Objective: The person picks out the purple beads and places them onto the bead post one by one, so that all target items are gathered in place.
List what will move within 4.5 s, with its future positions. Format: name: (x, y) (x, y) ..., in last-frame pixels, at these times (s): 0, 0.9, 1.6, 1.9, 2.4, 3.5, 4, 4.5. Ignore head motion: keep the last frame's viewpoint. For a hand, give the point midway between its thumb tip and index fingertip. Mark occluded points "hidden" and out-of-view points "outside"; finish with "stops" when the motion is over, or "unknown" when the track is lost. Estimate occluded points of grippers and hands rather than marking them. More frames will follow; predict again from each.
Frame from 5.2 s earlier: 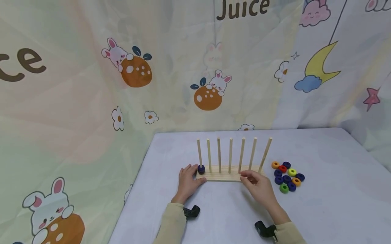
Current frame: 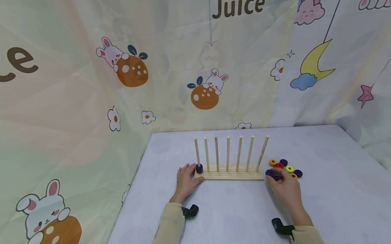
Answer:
purple bead: (269, 174) (252, 178) (242, 178) (235, 177) (228, 175) (215, 168) (211, 164) (209, 158)
right hand: (272, 174) (253, 178) (243, 179) (237, 178) (229, 177) (216, 170) (213, 166) (210, 160)

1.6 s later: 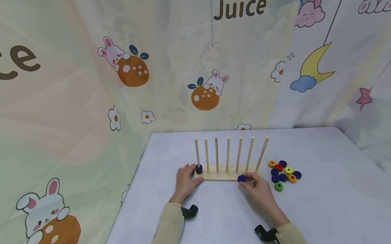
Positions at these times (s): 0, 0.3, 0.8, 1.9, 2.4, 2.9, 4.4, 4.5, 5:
purple bead: (242, 179) (235, 178) (228, 176) (215, 168) (212, 164) (209, 159) (198, 144) (198, 144) (198, 138)
right hand: (243, 180) (237, 179) (229, 178) (216, 170) (213, 166) (210, 160) (199, 145) (199, 144) (199, 139)

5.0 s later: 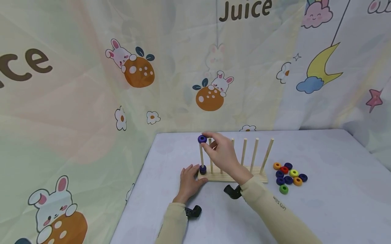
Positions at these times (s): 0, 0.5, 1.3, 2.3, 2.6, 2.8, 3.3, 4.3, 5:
purple bead: (202, 139) (201, 138) (200, 139) (203, 164) stops
right hand: (203, 140) (202, 138) (201, 140) (201, 142) (202, 140) (205, 140) (216, 148) (231, 169) (244, 177)

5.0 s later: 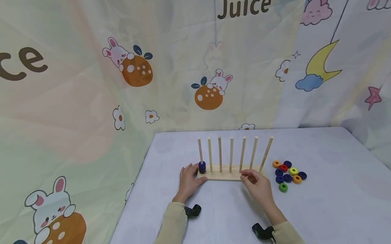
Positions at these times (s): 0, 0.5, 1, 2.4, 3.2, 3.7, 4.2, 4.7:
purple bead: (279, 179) (279, 179) hidden (280, 179) (276, 179) (275, 178) (271, 174) (268, 173)
right hand: (243, 176) (252, 178) (266, 175) (283, 179) (278, 180) (277, 179) (274, 175) (271, 173)

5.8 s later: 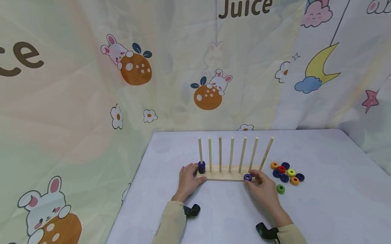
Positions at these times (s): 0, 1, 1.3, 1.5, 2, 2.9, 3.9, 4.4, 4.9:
purple bead: (247, 178) (236, 177) (232, 175) (230, 173) (226, 170) (221, 158) (213, 147) (210, 142) (206, 137)
right hand: (250, 178) (237, 179) (232, 177) (231, 175) (226, 171) (222, 160) (214, 147) (211, 143) (206, 137)

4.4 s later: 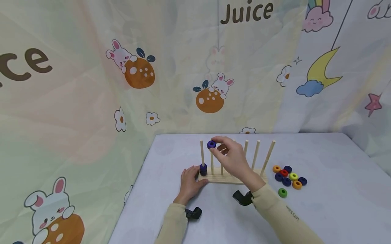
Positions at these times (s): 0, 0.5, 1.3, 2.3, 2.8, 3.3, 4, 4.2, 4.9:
purple bead: (211, 144) (208, 139) (202, 138) (201, 141) (203, 162) stops
right hand: (213, 145) (208, 140) (203, 138) (202, 141) (203, 143) (207, 144) (219, 157) (224, 162) (239, 177)

